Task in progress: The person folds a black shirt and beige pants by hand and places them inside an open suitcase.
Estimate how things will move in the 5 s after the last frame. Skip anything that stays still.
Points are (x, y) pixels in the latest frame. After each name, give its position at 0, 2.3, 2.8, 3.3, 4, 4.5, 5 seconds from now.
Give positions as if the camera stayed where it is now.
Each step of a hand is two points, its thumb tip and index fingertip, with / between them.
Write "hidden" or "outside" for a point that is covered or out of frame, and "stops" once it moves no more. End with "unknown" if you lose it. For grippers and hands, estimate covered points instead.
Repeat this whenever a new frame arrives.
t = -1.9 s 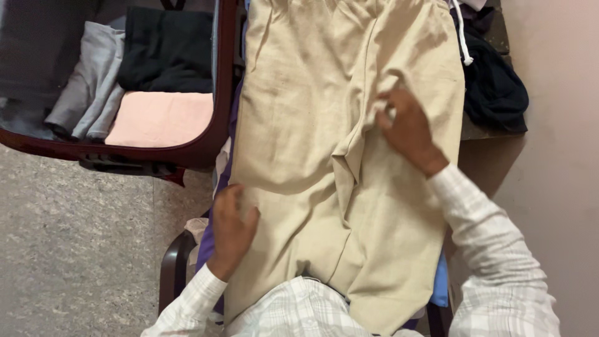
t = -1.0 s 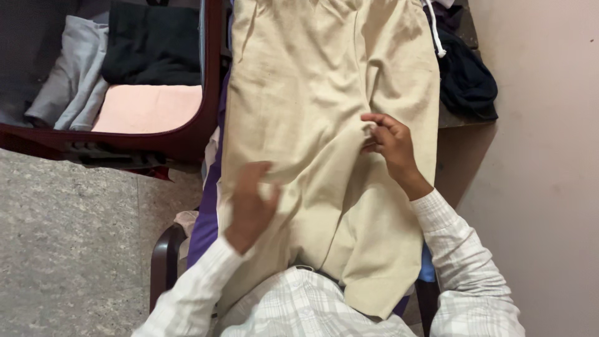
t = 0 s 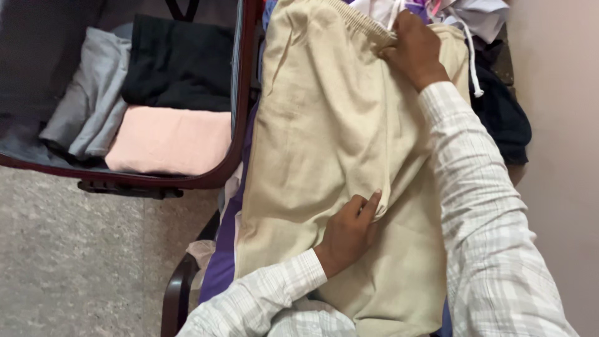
beige pants: (348, 173) (356, 165) (350, 166) (352, 195) (349, 217) (352, 273) (345, 243)
left hand: (373, 221)/(380, 190) (280, 152)/(278, 148) (280, 184)/(281, 180) (305, 237)/(312, 231) outside/(339, 335) (318, 336)/(325, 335) (304, 326)/(295, 317)
right hand: (380, 52)/(397, 28) (370, 43)/(380, 18) (402, 246)/(418, 229) (410, 304)/(401, 287) outside/(379, 327) outside/(422, 327) outside/(368, 323)

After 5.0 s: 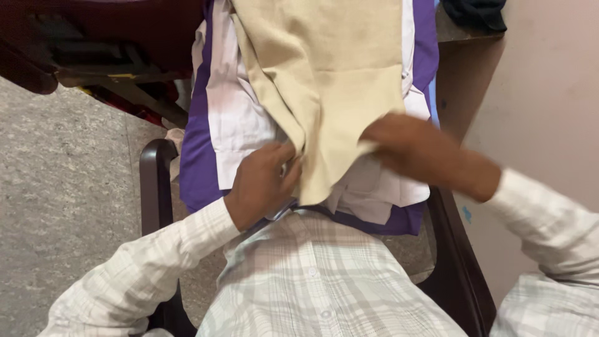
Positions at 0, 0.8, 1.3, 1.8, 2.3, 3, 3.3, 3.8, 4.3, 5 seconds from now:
beige pants: (329, 51) (333, 40) (329, 42) (325, 14) outside (329, 29) (337, 4) (332, 31) (323, 50) (327, 40)
left hand: (299, 162)/(290, 163) (304, 189)/(293, 137) (290, 173)/(293, 164) (309, 138)/(325, 129) (332, 96)/(348, 79) (286, 190)/(289, 172) (279, 117)/(281, 108) (276, 186)/(278, 172) (286, 155)/(281, 148) (279, 171)/(279, 170)
right hand: (369, 158)/(362, 140) (328, 137)/(335, 125) (386, 155)/(403, 151) (322, 191)/(348, 134) (372, 141)/(387, 114) (375, 195)/(368, 178) (490, 101)/(478, 91) (424, 135)/(416, 135) (361, 57)/(367, 58) (390, 66)/(384, 71)

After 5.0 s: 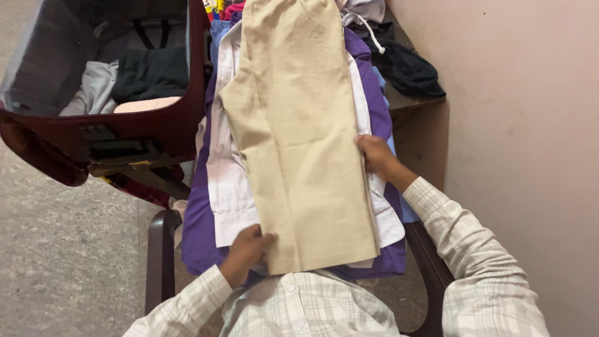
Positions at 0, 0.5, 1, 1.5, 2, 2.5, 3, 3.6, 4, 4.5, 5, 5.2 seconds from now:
beige pants: (301, 126) (305, 124) (301, 124) (311, 122) (318, 117) (319, 111) (321, 111) (322, 126) stops
left hand: (273, 236)/(274, 236) (287, 258)/(289, 255) (281, 243)/(275, 235) (295, 268)/(288, 236) (307, 275)/(311, 261) (327, 280)/(325, 261) (318, 280)/(319, 260) (313, 242)/(308, 240) (311, 238)/(306, 209) (330, 244)/(317, 202) (327, 216)/(299, 184) (330, 222)/(302, 190)
right hand: (356, 139)/(353, 143) (357, 175)/(360, 175) (302, 117)/(303, 112) (216, 103)/(232, 85) (285, 78)/(284, 80) (281, 84)/(278, 69) (267, 98)/(272, 71) (294, 151)/(286, 120) (277, 177)/(271, 146) (277, 131)/(273, 103) (273, 167)/(260, 139) (273, 167)/(258, 149)

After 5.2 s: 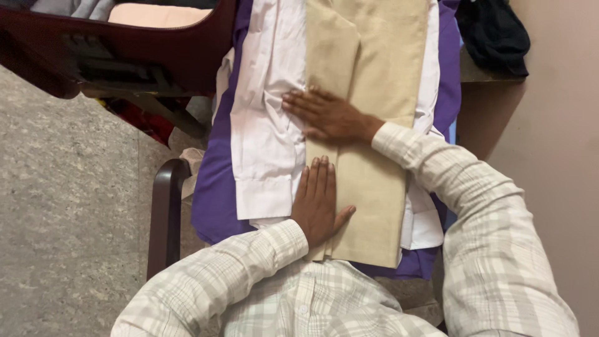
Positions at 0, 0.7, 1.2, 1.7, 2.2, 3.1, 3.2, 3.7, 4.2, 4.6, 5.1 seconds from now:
beige pants: (363, 94) (363, 94) (363, 94) (363, 94) (363, 94) (363, 94) (363, 94) (351, 89) (354, 88) (351, 92) (357, 92)
left hand: (352, 207)/(328, 165) (351, 220)/(331, 174) (359, 198)/(335, 157) (350, 196)/(324, 154) (334, 83)/(327, 56) (351, 48)/(334, 6) (351, 51)/(335, 9) (311, 135)/(295, 116) (313, 190)/(306, 181) (313, 231)/(296, 194) (307, 232)/(323, 204)
right hand: (301, 131)/(285, 103) (318, 15)/outside outside (289, 87)/(288, 46) (348, 12)/outside outside outside (387, 123)/(411, 99) (383, 201)/(380, 193) (388, 228)/(384, 203) (398, 223)/(395, 212)

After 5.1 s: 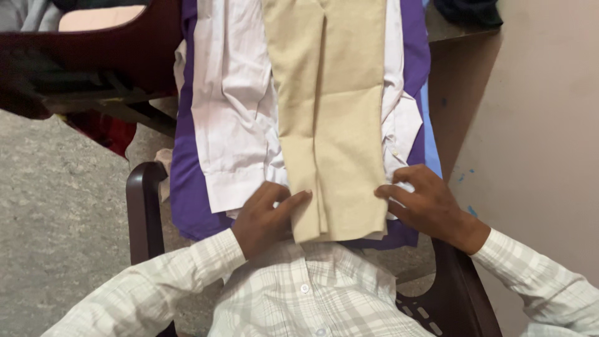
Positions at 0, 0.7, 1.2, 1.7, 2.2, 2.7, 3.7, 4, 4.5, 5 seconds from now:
beige pants: (328, 75) (333, 78) (324, 56) (329, 4) (322, 18) (318, 23) (320, 23) (322, 24) (324, 13) (318, 16)
left hand: (295, 220)/(305, 190) (311, 214)/(328, 169) (293, 92)/(303, 88) outside (282, 14)/(290, 17) (284, 79)/(276, 85) (293, 110)/(276, 91) (297, 112)/(283, 98) (292, 103)/(284, 100) (287, 99)/(273, 74)
right hand: (385, 199)/(379, 189) (365, 220)/(354, 195) (405, 72)/(407, 58) outside (354, 5)/(353, 7) (358, 82)/(362, 88) (346, 31)/(333, 11) (301, 10)/(282, 12) outside (299, 1)/outside

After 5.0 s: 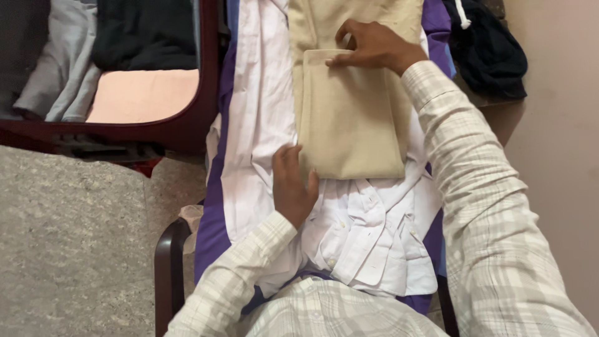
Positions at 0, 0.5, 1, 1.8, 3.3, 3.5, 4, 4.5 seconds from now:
beige pants: (352, 86) (352, 87) (357, 88) (356, 96) (343, 78) stops
left hand: (311, 173)/(299, 148) (348, 113)/(335, 75) (321, 184)/(330, 147) (316, 192)/(325, 158) (315, 108)/(312, 107) (314, 107)/(310, 107) (311, 104)/(308, 99) (311, 112)/(292, 91)
right hand: (332, 64)/(343, 44) (368, 67)/(380, 56) (367, 183)/(368, 157) (383, 193)/(373, 177) (377, 34)/(375, 41) (378, 79)/(377, 75) (386, 79)/(384, 74) (383, 81)/(385, 71)

